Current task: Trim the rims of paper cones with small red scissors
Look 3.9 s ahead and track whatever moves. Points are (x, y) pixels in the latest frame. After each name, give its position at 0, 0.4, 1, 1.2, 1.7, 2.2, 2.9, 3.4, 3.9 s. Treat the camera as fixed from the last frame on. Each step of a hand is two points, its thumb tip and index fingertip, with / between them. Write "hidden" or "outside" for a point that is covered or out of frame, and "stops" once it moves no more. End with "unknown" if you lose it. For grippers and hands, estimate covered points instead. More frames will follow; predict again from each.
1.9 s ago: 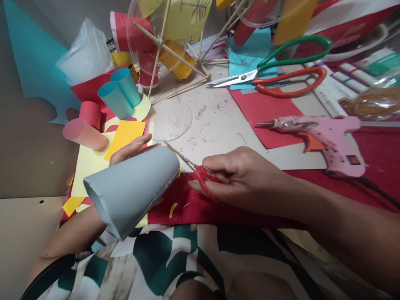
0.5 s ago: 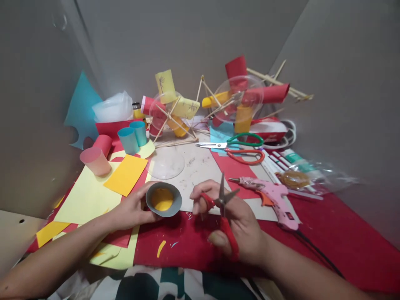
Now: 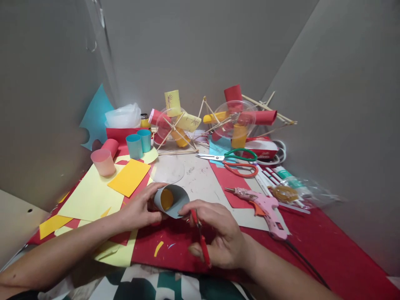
gray-blue paper tube with yellow base: (171, 201) (174, 191) (171, 200) (171, 200) (141, 185) (138, 201) (140, 210) (135, 194) (141, 200)
small red scissors: (199, 229) (206, 221) (195, 238) (194, 240) (207, 187) (187, 201) (184, 210) (189, 201) (191, 201)
left hand: (167, 217)/(171, 188) (157, 185)/(160, 171) (160, 181)/(169, 185) (162, 181)/(169, 186) (149, 165)/(163, 171) (144, 170)/(165, 171) (146, 179)/(167, 171) (139, 168)/(158, 171) (146, 173)/(161, 181)
right hand: (188, 247)/(195, 234) (189, 235)/(197, 223) (186, 257)/(193, 238) (184, 262)/(189, 239) (206, 190)/(193, 202) (186, 202)/(185, 225) (178, 215)/(188, 233) (184, 206)/(189, 224) (185, 210)/(189, 224)

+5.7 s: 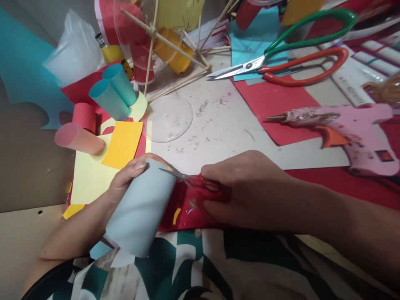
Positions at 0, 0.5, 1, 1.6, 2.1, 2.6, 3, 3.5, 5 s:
gray-blue paper tube with yellow base: (142, 207) (141, 207) (139, 206) (137, 205) (140, 207) (139, 207) (141, 208) (141, 208) (132, 196)
small red scissors: (193, 182) (191, 181) (189, 182) (188, 182) (188, 183) (187, 181) (188, 183) (189, 183) (197, 174)
left hand: (141, 164)/(163, 167) (141, 163)/(165, 168) (141, 160)/(165, 169) (138, 159)/(159, 164) (145, 162)/(168, 169) (144, 161)/(164, 171) (147, 167)/(169, 170) (148, 164)/(168, 169) (140, 151)/(163, 158)
right hand: (200, 195)/(221, 197) (200, 196)/(221, 197) (201, 196)/(223, 199) (200, 195)/(225, 199) (202, 197)/(223, 200) (200, 195)/(221, 200) (204, 199)/(222, 200) (204, 198)/(228, 201) (198, 188)/(224, 193)

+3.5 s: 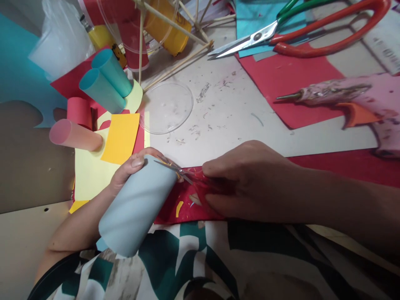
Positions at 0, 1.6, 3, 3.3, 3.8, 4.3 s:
gray-blue paper tube with yellow base: (138, 205) (129, 193) (126, 183) (129, 185) (130, 175) (125, 176)
small red scissors: (189, 176) (197, 166) (196, 164) (196, 167) (194, 169) (193, 168)
left hand: (143, 159)/(165, 162) (133, 145)/(159, 151) (123, 128)/(160, 136) (129, 133)/(157, 136) (147, 141)/(157, 140) (150, 136)/(169, 160)
right hand: (205, 191)/(231, 193) (198, 181)/(227, 185) (195, 180)/(223, 184) (192, 182)/(221, 185) (197, 183)/(225, 185) (198, 180)/(226, 188)

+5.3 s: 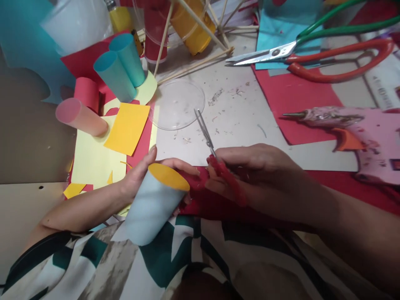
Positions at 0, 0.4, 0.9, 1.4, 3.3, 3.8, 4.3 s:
gray-blue paper tube with yellow base: (154, 203) (151, 179) (153, 167) (172, 180) (149, 115) (212, 137) (219, 139)
small red scissors: (216, 160) (220, 156) (209, 153) (206, 154) hidden (257, 127) (249, 127)
left hand: (161, 145)/(195, 173) (147, 132)/(182, 150) (162, 134)/(178, 146) (173, 139)/(196, 149) (145, 102)/(159, 110) (202, 106)/(209, 123) (216, 132)/(221, 121)
right hand: (201, 183)/(228, 188) (193, 181)/(220, 185) (193, 179)/(222, 180) (188, 173)/(199, 178) (239, 181)/(237, 121) (227, 157)/(231, 120) (223, 157)/(225, 129)

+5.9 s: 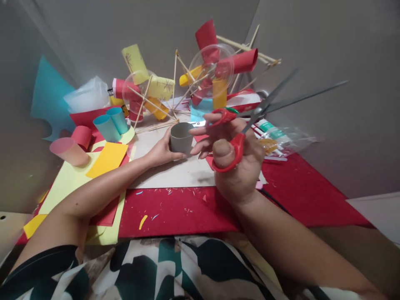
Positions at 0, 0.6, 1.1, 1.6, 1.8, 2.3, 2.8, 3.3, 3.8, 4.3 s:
gray-blue paper tube with yellow base: (180, 136) (184, 139) (177, 122) (189, 147) (187, 148) (184, 154) (183, 147) (199, 134) (175, 174) (153, 181)
small red scissors: (250, 122) (250, 121) (285, 109) (256, 118) (244, 122) (229, 124) (228, 126) (238, 127) (200, 136) (197, 135)
right hand: (214, 139)/(206, 121) (231, 133)/(213, 119) (276, 111)/(231, 107) (230, 129)/(223, 108) (221, 128)/(209, 117) (218, 125)/(202, 123) (227, 116)/(204, 122) (255, 111)/(217, 124) (206, 128)/(184, 141) (190, 132)/(182, 137)

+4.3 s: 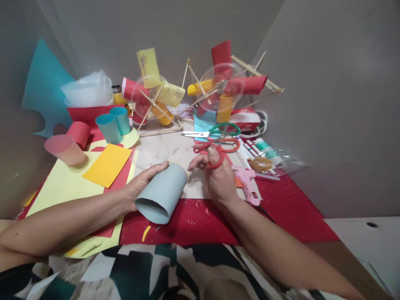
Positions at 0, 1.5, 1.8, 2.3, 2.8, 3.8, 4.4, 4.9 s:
gray-blue paper tube with yellow base: (162, 193) (144, 199) (142, 201) (141, 200) (140, 202) (141, 203) (140, 203) (138, 204)
small red scissors: (212, 152) (176, 192) (176, 193) stops
left hand: (170, 164)/(178, 173) (154, 175)/(159, 177) (153, 175)/(158, 178) (154, 174)/(157, 178) (152, 176)/(156, 178) (155, 178)/(157, 179) (155, 180)/(158, 181) (152, 179)/(157, 180)
right hand: (207, 148)/(195, 151) (178, 200)/(188, 200) (178, 201)/(189, 201) (178, 200)/(190, 202) stops

